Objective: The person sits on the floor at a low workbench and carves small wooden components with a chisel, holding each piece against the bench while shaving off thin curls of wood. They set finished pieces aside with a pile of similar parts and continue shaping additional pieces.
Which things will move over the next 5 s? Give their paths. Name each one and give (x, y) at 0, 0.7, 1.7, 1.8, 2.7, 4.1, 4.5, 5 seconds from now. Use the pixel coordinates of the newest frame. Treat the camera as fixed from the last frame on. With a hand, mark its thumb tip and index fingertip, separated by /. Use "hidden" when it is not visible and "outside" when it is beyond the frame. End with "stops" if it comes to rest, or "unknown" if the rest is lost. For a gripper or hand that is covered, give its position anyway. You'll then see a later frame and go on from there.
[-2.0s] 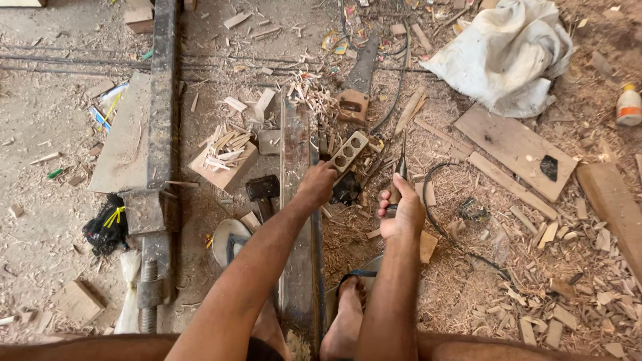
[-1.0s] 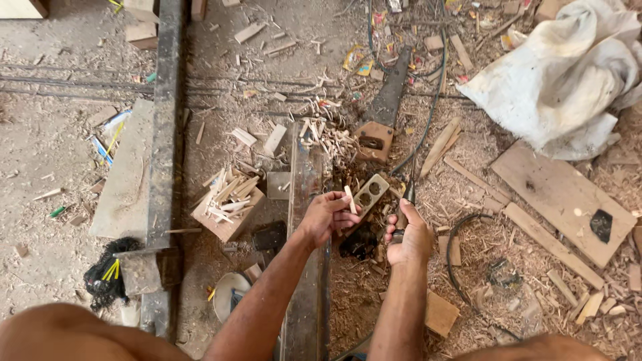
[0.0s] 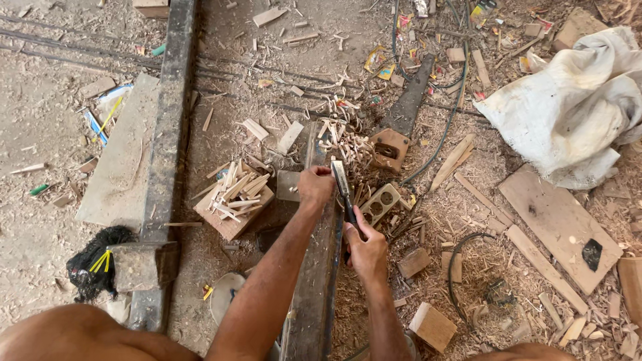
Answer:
wood chisel with dark handle: (347, 206) (342, 222) (344, 200) (343, 214) (347, 209) (346, 206) (352, 209) (345, 215)
left hand: (332, 179)/(330, 174) (328, 182)/(329, 183) (327, 182)/(330, 181) (326, 185)/(332, 182) (335, 186)/(335, 186) (336, 184)/(333, 185) (337, 180)/(337, 179) (332, 184)/(331, 184)
right hand: (348, 228)/(356, 211) (341, 250)/(352, 229) (345, 227)/(354, 210) (345, 238)/(353, 221) (347, 239)/(356, 221) (347, 227)/(354, 210) (354, 235)/(360, 218) (348, 242)/(356, 225)

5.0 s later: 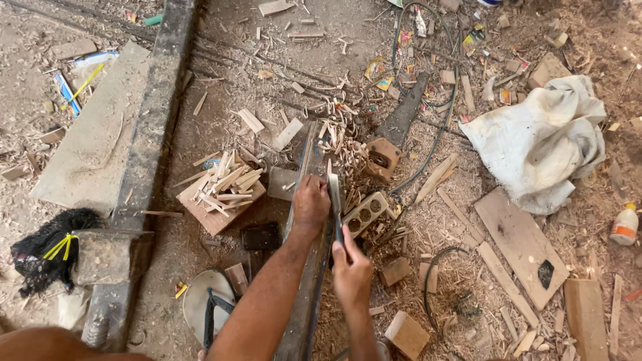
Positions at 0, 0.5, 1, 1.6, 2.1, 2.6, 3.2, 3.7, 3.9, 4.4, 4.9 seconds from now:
wood chisel with dark handle: (337, 218) (338, 215) (339, 209) (338, 208) (350, 210) (339, 216) (337, 211) (338, 211) (338, 211) (338, 205) (339, 204)
right hand: (338, 246)/(347, 229) (339, 247)/(347, 230) (340, 235)/(347, 217) (340, 230)/(346, 213) (353, 225)/(356, 210) (340, 244)/(346, 227) (338, 242)/(346, 224) (341, 237)/(347, 220) (340, 236)/(346, 219) (341, 227)/(345, 213) (338, 227)/(345, 212)

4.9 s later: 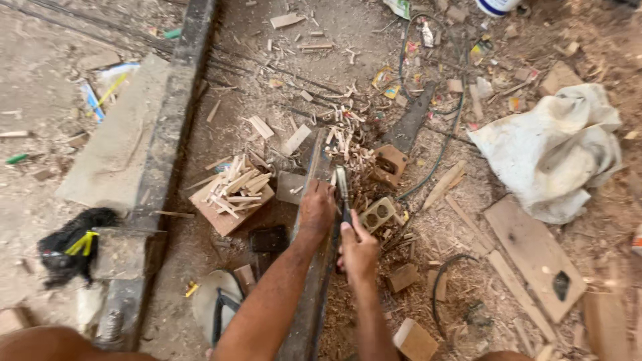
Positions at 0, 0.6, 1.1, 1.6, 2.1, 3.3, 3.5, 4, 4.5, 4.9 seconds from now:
wood chisel with dark handle: (346, 209) (412, 225) (406, 230) (382, 217) (346, 211) (343, 219) (343, 229) (348, 212) (357, 218) (351, 212)
small wooden peg: hidden hidden hidden (315, 176) (333, 178) (340, 175) stops
left hand: (333, 189)/(330, 188) (326, 205)/(325, 207) (357, 212)/(357, 204) (322, 170)/(313, 166) (332, 190)/(328, 188) (330, 192)/(331, 192) (331, 191)/(333, 191) (331, 191)/(332, 193) (337, 186)/(336, 186) (333, 190)/(334, 185)
right hand: (345, 231)/(352, 217) (413, 240)/(418, 228) (405, 246)/(410, 234) (379, 234)/(387, 222) (344, 235)/(354, 217) (341, 251)/(350, 234) (342, 246)/(351, 229) (345, 240)/(352, 225) (357, 242)/(363, 226) (352, 238)/(360, 222)

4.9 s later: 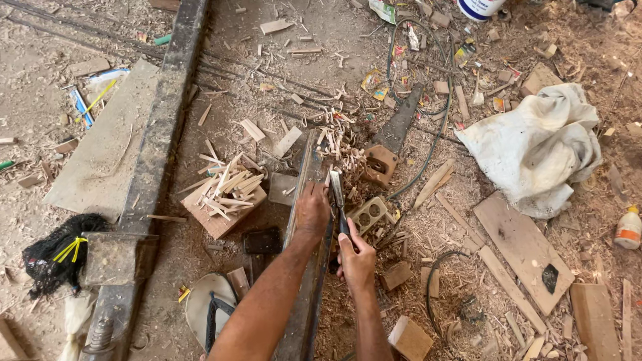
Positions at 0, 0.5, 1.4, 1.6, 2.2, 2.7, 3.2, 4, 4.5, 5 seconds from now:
wood chisel with dark handle: (341, 213) (336, 228) (341, 208) (341, 220) (340, 220) (345, 207) (341, 211) (339, 221) (340, 224) (343, 206)
right hand: (342, 238)/(349, 222) (334, 252)/(345, 234) (339, 238)/(349, 222) (340, 241)/(351, 224) (339, 231)/(350, 215) (348, 225)/(352, 212) (341, 236)/(348, 220) (336, 250)/(346, 231) (341, 243)/(349, 227) (347, 228)/(352, 215)

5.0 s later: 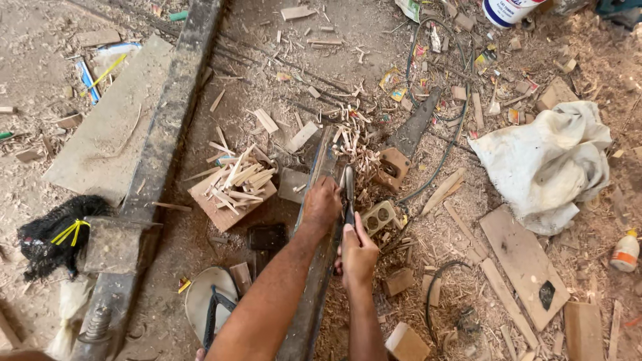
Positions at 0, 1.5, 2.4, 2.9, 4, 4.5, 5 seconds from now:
wood chisel with dark handle: (349, 208) (344, 225) (346, 221) (347, 216) (371, 224) (389, 232) (409, 238)
left hand: (338, 190)/(335, 187) (333, 191)/(333, 188) (332, 191)/(332, 191) (334, 193)/(334, 192) (339, 188)/(342, 180) (235, 147)/(225, 145) (340, 249)/(338, 240)
right hand: (351, 230)/(356, 217) (343, 255)/(352, 236) (345, 250)/(353, 232) (347, 248)/(354, 230) (377, 232)/(367, 230) (393, 244)/(391, 233) (410, 249)/(411, 238)

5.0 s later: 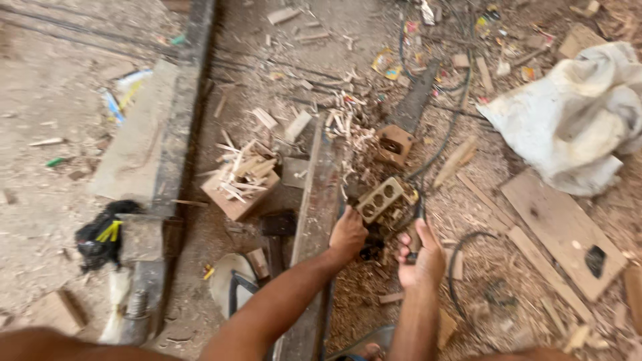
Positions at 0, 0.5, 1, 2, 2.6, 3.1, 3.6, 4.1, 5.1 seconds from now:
wood chisel with dark handle: (419, 213) (416, 211) (396, 202) (355, 198) (357, 201) (352, 222) (353, 203) (354, 199) (359, 198)
small wooden peg: hidden (364, 194) (337, 172) (343, 166) (345, 164) stops
left hand: (359, 236)/(355, 227) (360, 177)/(359, 184) (331, 166)/(325, 160) (342, 184)/(341, 183) (343, 182)/(339, 183) (339, 186)/(337, 189) (341, 187)/(337, 188) (342, 183)/(342, 185) (342, 182)/(344, 179)
right hand: (420, 223)/(424, 213) (415, 222)/(418, 215) (394, 217)/(399, 207) (356, 225)/(366, 207) (357, 229)/(366, 213) (348, 250)/(362, 233) (352, 231)/(363, 214) (355, 220)/(362, 203) (358, 220)/(368, 204)

